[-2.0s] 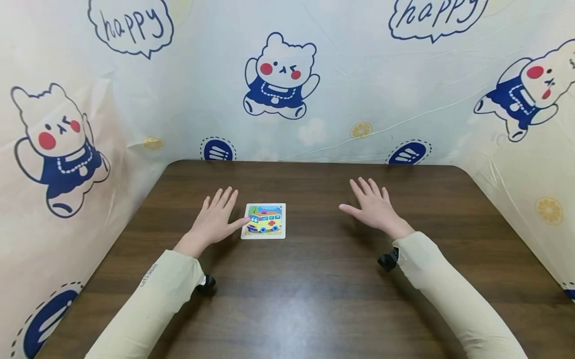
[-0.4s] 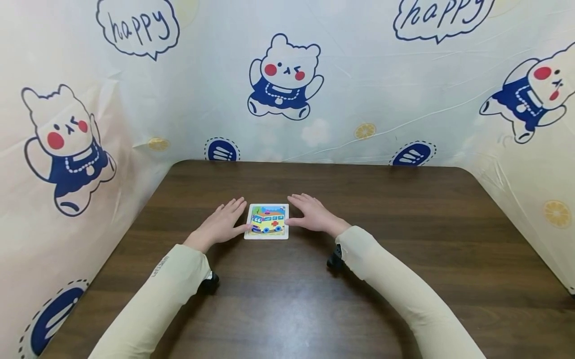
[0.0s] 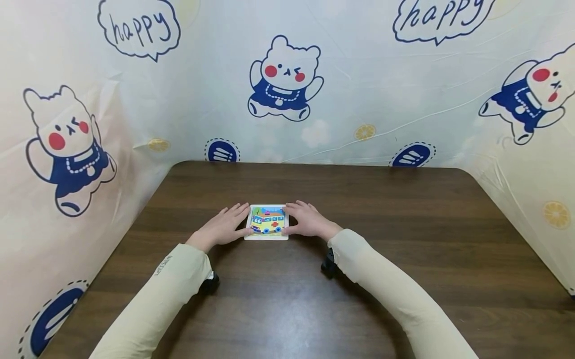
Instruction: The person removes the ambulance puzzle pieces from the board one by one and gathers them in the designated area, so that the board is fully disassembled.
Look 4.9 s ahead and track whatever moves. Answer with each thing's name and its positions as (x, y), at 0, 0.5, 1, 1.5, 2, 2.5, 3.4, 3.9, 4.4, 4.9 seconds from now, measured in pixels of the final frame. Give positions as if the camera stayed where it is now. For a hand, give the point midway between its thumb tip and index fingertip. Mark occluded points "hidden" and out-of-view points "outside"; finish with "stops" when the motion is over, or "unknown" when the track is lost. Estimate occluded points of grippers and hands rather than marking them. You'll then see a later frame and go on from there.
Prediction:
white ambulance puzzle board: (267, 222) (273, 223) (279, 225) (293, 227) (301, 229) (308, 232) stops
green corner puzzle piece: (257, 211) (263, 213) (268, 214) (281, 216) (290, 218) (296, 221) stops
blue and pink edge puzzle piece: (268, 211) (273, 212) (279, 214) (292, 215) (301, 217) (308, 220) (310, 220) (311, 221) hidden hidden
blue and orange corner puzzle piece: (279, 211) (284, 212) (290, 214) (303, 215) (311, 217) (318, 220) (321, 221) hidden hidden hidden

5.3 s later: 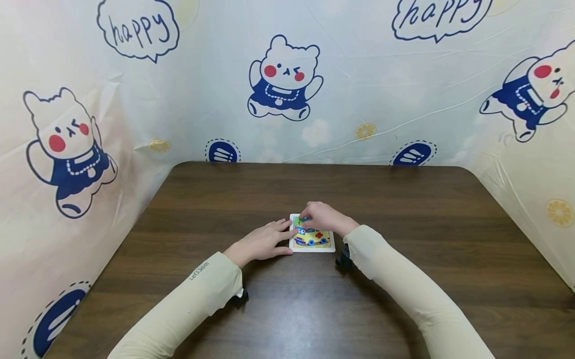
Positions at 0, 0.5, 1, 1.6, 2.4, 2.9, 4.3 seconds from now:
green corner puzzle piece: (299, 221) (299, 221) (297, 220) (297, 219) (297, 218) (303, 215) (337, 213)
right hand: (292, 223) (290, 223) (291, 219) (292, 218) (294, 217) (298, 214) (333, 209)

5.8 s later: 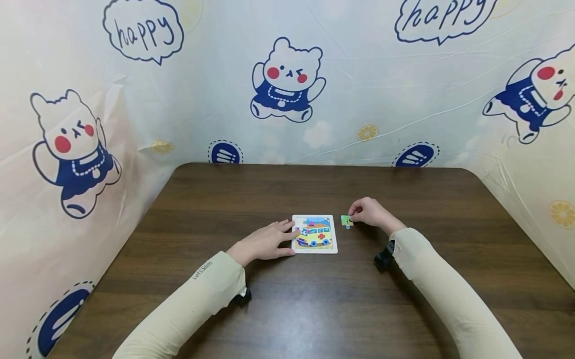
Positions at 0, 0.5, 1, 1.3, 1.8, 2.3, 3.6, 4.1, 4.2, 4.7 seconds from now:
right hand: (342, 218) (342, 217) (337, 212) (328, 210) (316, 213) (307, 219) (298, 226) (299, 223) (300, 221) (304, 218)

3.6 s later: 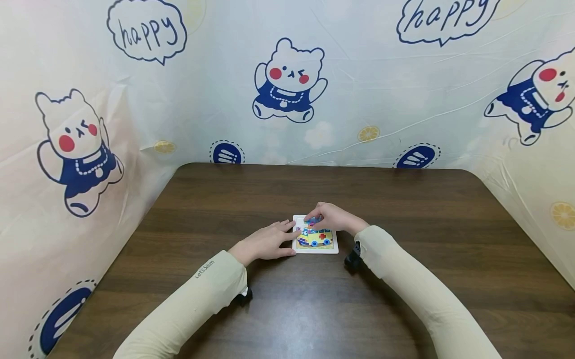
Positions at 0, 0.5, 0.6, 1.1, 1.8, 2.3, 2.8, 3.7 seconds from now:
blue and pink edge puzzle piece: (314, 221) (313, 220) (312, 220) (313, 219) (312, 219) (314, 219) (318, 216) (349, 211)
right hand: (300, 226) (301, 223) (302, 221) (306, 218) (305, 219) (309, 219) (313, 215) (344, 207)

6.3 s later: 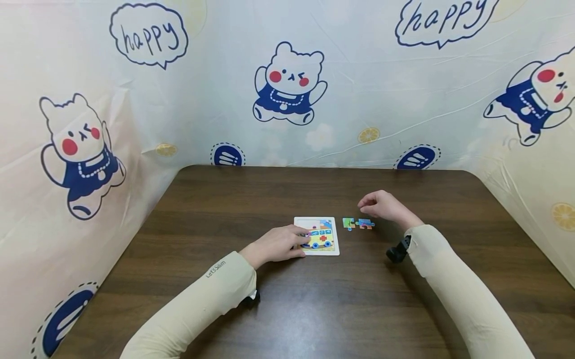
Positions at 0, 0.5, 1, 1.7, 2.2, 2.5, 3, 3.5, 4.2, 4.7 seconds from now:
right hand: (352, 209) (334, 209) (320, 217) (314, 229) (314, 231) (314, 231) (313, 225) (316, 221) (321, 220) (326, 215)

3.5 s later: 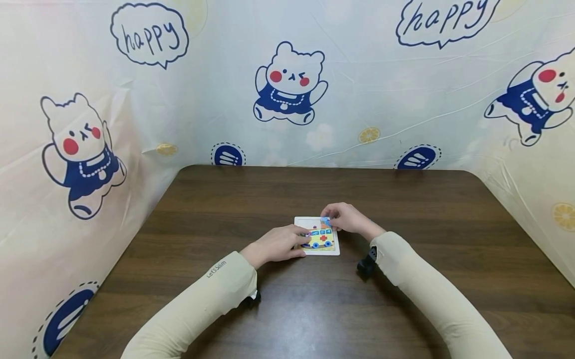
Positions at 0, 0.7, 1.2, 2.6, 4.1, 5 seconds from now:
blue and orange corner puzzle piece: (325, 222) (328, 222) (332, 219) (378, 217) (381, 224) (381, 225)
right hand: (317, 221) (321, 220) (326, 215) (372, 213) (375, 218) (344, 212)

